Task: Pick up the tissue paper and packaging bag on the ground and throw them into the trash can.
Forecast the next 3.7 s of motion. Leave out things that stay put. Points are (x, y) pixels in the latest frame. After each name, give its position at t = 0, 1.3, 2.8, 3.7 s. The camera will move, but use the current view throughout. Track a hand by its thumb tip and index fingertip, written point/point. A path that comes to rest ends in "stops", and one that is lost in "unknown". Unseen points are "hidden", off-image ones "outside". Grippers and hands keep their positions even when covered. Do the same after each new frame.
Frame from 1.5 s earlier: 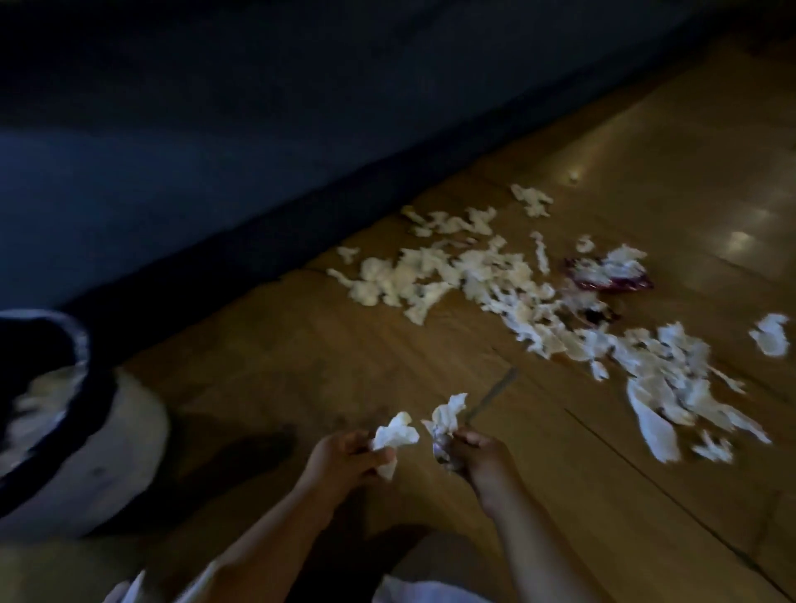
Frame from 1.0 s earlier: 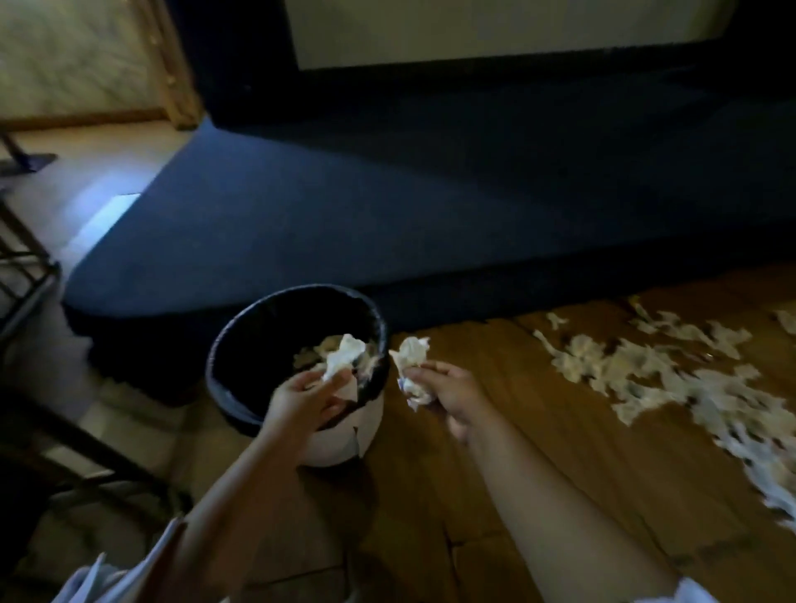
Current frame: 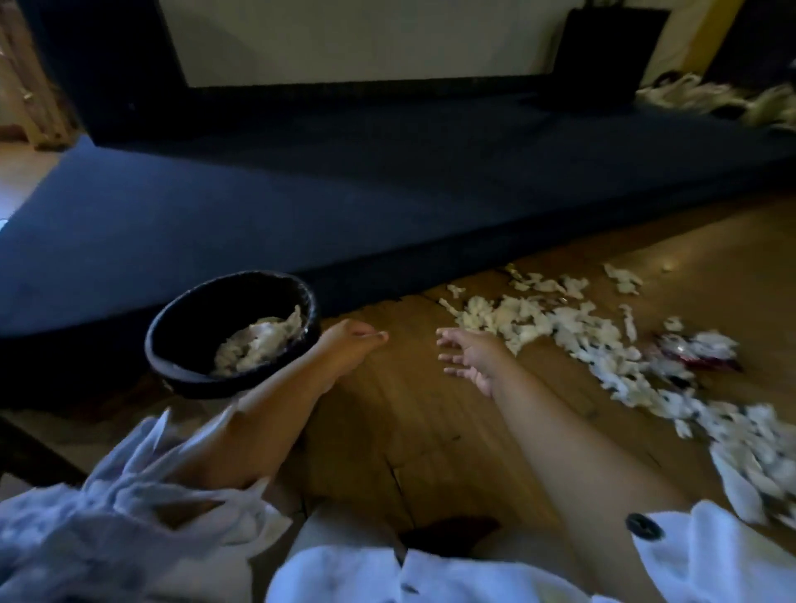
bunch of white tissue scraps: (659, 400) (659, 400) (655, 380) (706, 407)
left hand: (390, 328)/(385, 340) (561, 321)/(546, 321) (606, 370)/(596, 355) (603, 394)/(603, 383)
right hand: (442, 334)/(434, 335) (580, 339)/(580, 351) (634, 395)/(638, 391) (702, 418)/(730, 407)

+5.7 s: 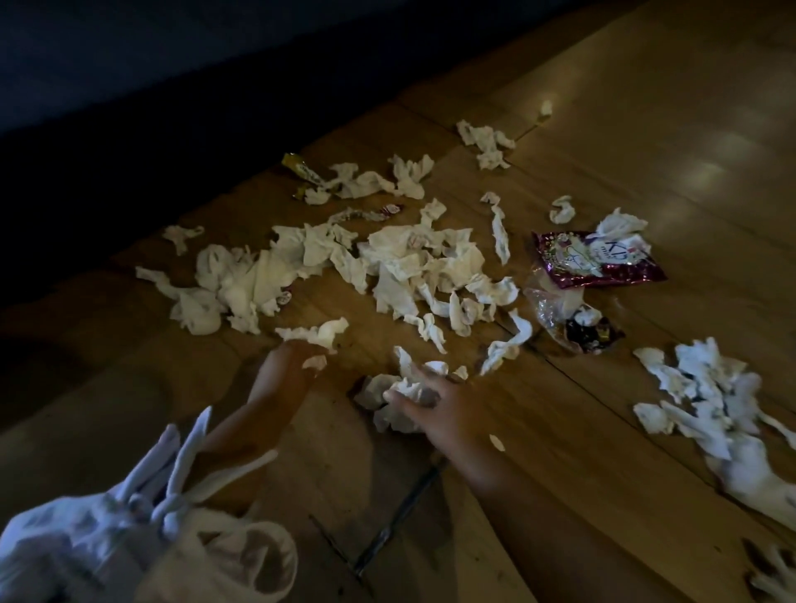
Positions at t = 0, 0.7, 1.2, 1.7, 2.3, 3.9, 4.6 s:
bunch of white tissue scraps: (400, 395) (160, 344) hidden hidden hidden hidden hidden
long white tissue piece: (315, 336) outside hidden hidden hidden hidden hidden
left hand: (308, 362)/(321, 345) outside unknown
right hand: (388, 392)/(400, 366) (157, 315)/(207, 296) unknown

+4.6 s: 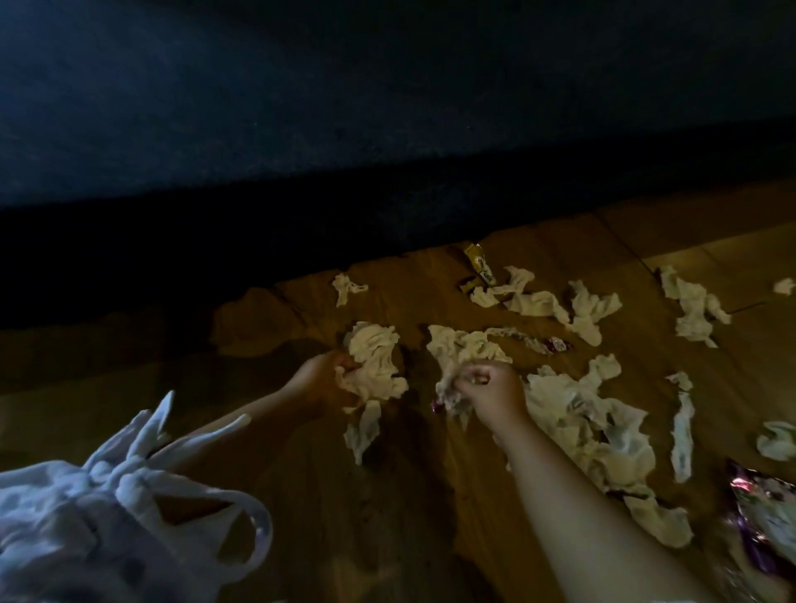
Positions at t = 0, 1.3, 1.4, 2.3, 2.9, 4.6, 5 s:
wad of white tissues: (372, 367) (394, 358) (399, 364) outside outside hidden hidden
clump of white tissues: (460, 363) (436, 370) (443, 370) (200, 341) outside hidden hidden
clear plastic wrapper with tissue: hidden hidden hidden hidden hidden outside (682, 559)
left hand: (357, 393)/(355, 359) (399, 359)/(383, 339) (398, 367)/(386, 349) outside unknown
right hand: (455, 378)/(458, 370) (437, 373)/(450, 361) (440, 372)/(458, 356) (141, 355)/(187, 318) unknown

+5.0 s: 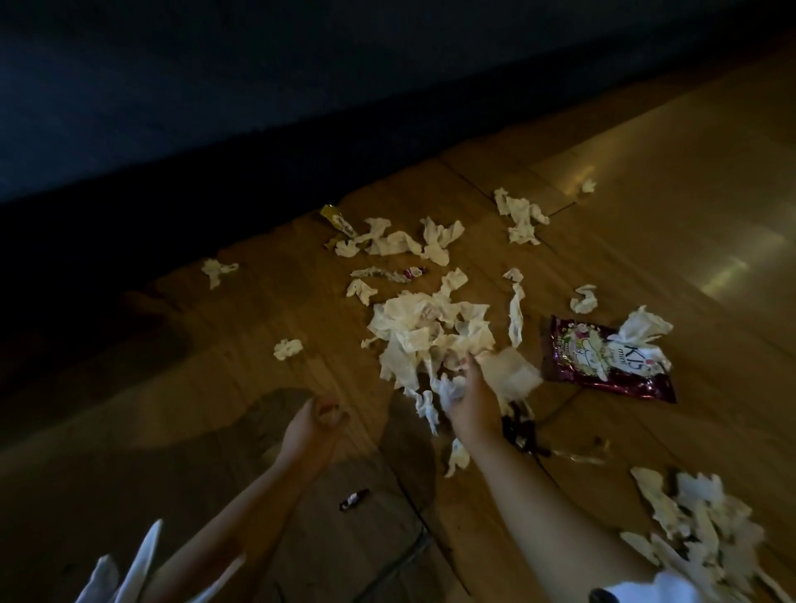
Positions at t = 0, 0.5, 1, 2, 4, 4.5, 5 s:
clear plastic wrapper with tissue: (510, 398) (410, 414) (410, 419) (409, 434) (149, 364) outside outside
purple KIS candy bag: (611, 358) (611, 358) (610, 355) (521, 388) outside hidden hidden
left hand: (347, 412)/(338, 403) (359, 408)/(361, 430) (360, 434)/(373, 435) (345, 420)/(358, 426) outside unknown
right hand: (460, 396)/(469, 351) (427, 387)/(424, 381) (557, 383)/(556, 371) (526, 408)/(577, 390) (134, 369)/(180, 355) outside outside

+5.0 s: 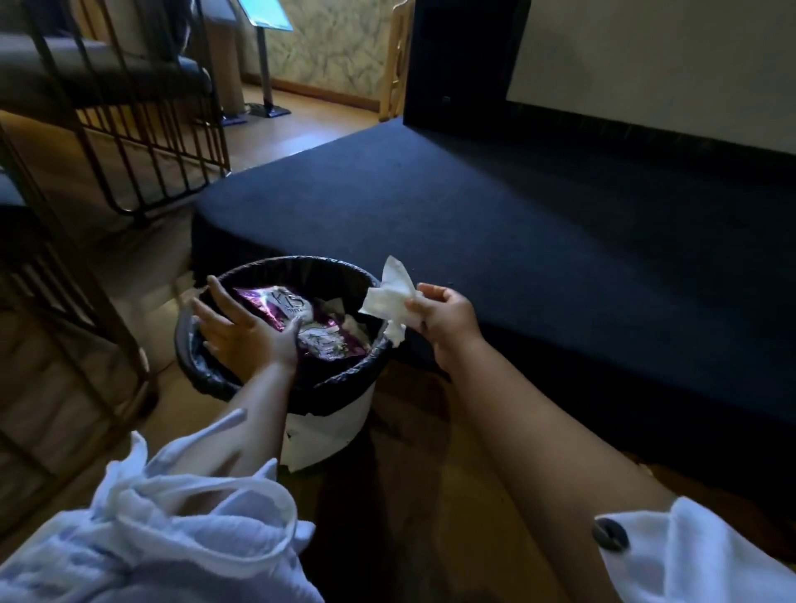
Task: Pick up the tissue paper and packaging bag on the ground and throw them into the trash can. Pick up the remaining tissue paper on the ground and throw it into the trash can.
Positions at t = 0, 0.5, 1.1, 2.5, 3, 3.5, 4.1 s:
clear plastic wrapper with tissue: (392, 300) (325, 316) stops
purple KIS candy bag: (298, 323) (307, 330) (269, 343) stops
left hand: (297, 315)/(206, 284) (295, 313)/(280, 317) (581, 463)/(543, 433) outside unknown
right hand: (404, 300)/(413, 289) (361, 305)/(357, 301) (600, 514)/(593, 496) outside outside outside outside

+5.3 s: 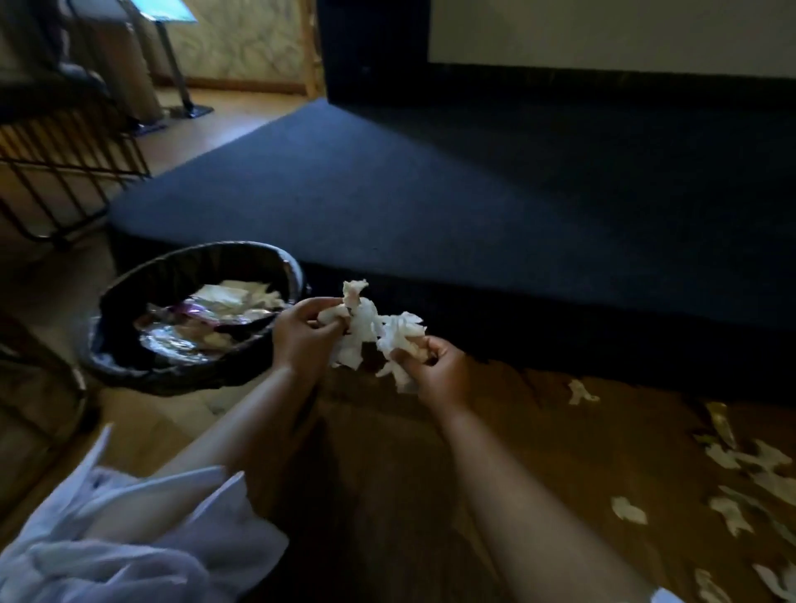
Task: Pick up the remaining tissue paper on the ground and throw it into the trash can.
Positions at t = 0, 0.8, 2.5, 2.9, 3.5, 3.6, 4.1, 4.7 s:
handful of white tissue scraps: (403, 344) (258, 293) hidden hidden hidden hidden hidden hidden
heap of white tissues: (352, 323) (203, 301) hidden hidden hidden hidden hidden hidden
left hand: (348, 321)/(347, 301) (229, 299)/(222, 280) unknown
right hand: (392, 351)/(401, 341) (274, 273)/(271, 268) unknown

